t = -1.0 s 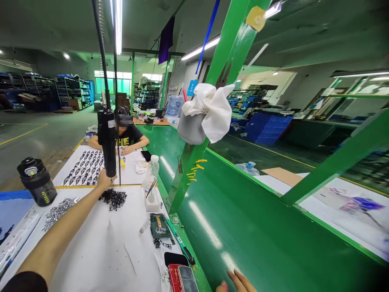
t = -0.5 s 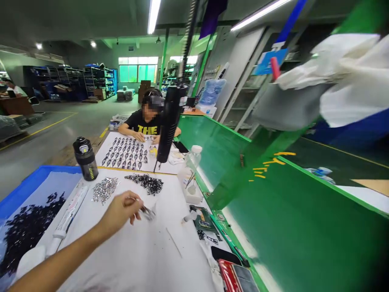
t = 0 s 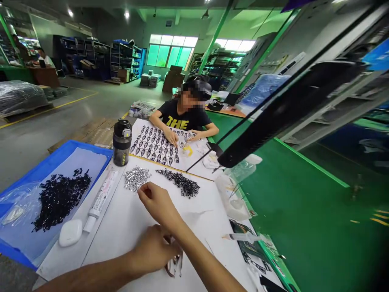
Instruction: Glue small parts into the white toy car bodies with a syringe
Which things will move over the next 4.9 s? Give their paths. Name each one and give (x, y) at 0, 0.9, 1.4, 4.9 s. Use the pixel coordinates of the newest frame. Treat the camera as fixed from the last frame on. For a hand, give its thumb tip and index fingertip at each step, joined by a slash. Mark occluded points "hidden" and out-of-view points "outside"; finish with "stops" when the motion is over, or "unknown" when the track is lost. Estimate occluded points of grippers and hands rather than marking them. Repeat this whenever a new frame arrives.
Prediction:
white toy car body: (188, 230) (167, 233) (176, 242) (170, 239)
small silver part: hidden (174, 213) (175, 225) hidden
right hand: (139, 193)/(137, 198) (179, 219)/(180, 216) (182, 224)/(178, 226) unknown

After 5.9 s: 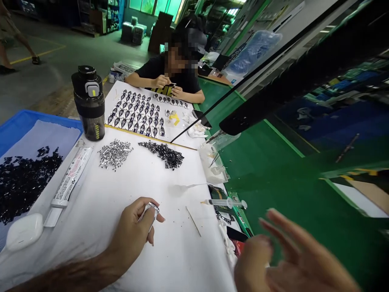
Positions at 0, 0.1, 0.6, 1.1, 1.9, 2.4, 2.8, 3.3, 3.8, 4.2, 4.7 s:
white toy car body: (150, 215) (150, 215) (152, 218) (151, 216) (153, 222) (153, 222) (154, 225) (162, 231) stops
clear plastic syringe: (226, 202) (226, 202) (226, 202) (226, 202) (226, 202) (226, 202) (226, 202) (226, 202) (256, 210) (222, 215) (209, 220)
left hand: (155, 207)/(160, 210) (156, 208)/(159, 213) (159, 213)/(162, 220) (156, 212)/(162, 216) (160, 212)/(161, 212) (161, 213)/(161, 211) (161, 212)/(160, 210) (160, 212)/(165, 207) (159, 211)/(163, 204) stops
right hand: (250, 228)/(272, 211) (303, 209)/(301, 194) (235, 161)/(229, 158) (315, 173)/(320, 161) (193, 217)/(210, 210) (193, 215)/(209, 208) (319, 207)/(338, 204) (247, 167)/(248, 164) (246, 199)/(232, 196) (247, 196)/(209, 216) (221, 202)/(199, 220)

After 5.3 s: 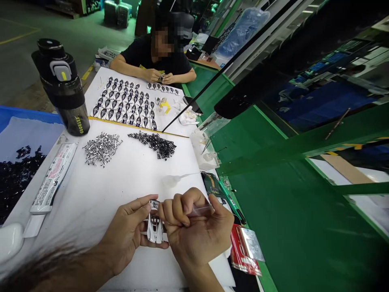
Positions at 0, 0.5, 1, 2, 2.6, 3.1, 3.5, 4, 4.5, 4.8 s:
clear plastic syringe: (201, 211) (203, 212) (204, 215) (230, 219) (203, 213) (202, 212) (202, 212) (203, 214) (220, 188) (229, 175)
right hand: (214, 192)/(191, 215) (216, 193)/(192, 216) (221, 196)/(192, 219) (259, 201)/(224, 213) (213, 193)/(196, 214) (211, 193)/(194, 214) (211, 194)/(195, 215) (211, 194)/(193, 217) unknown

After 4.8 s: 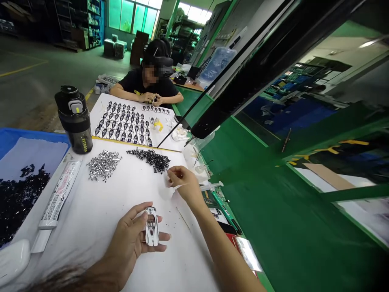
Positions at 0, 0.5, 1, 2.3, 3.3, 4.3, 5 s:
white toy car body: (151, 226) (152, 225) (152, 222) (167, 224) (168, 222) (165, 223) (164, 221)
small black part: (168, 171) (186, 181) hidden hidden hidden hidden hidden
left hand: (150, 210)/(152, 204) (149, 208)/(151, 202) (151, 211)/(148, 199) (166, 229)/(159, 224) (165, 224)/(158, 229) (161, 223)/(155, 232) (160, 219)/(154, 228)
right hand: (168, 170)/(170, 174) (182, 182)/(184, 185) (163, 240)/(157, 226) (171, 227)/(173, 223) (177, 227)/(176, 205) (176, 225)/(172, 208) (170, 223)/(170, 203)

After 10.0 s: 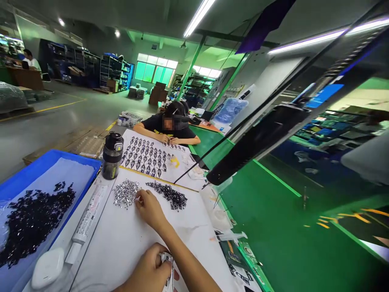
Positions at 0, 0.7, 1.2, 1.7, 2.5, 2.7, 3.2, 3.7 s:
white toy car body: (168, 272) (169, 274) (167, 272) (166, 269) (156, 242) (158, 245) (162, 263) (165, 277)
small silver part: hidden hidden (140, 198) (139, 199) (167, 241) (167, 246) (166, 243) (165, 257)
left hand: (180, 258)/(172, 259) (180, 257)/(172, 258) (177, 257)/(171, 254) (175, 254)/(169, 249) (165, 235)/(163, 233) (167, 239)/(166, 251) (166, 242)/(162, 239) (170, 249)/(167, 256)
right hand: (133, 200)/(136, 198) (136, 202)/(137, 201) (143, 202)/(142, 204) (142, 200)/(141, 200) (169, 241)/(167, 240) (170, 246)/(167, 248) (175, 246)/(171, 250) (169, 253)/(171, 263)

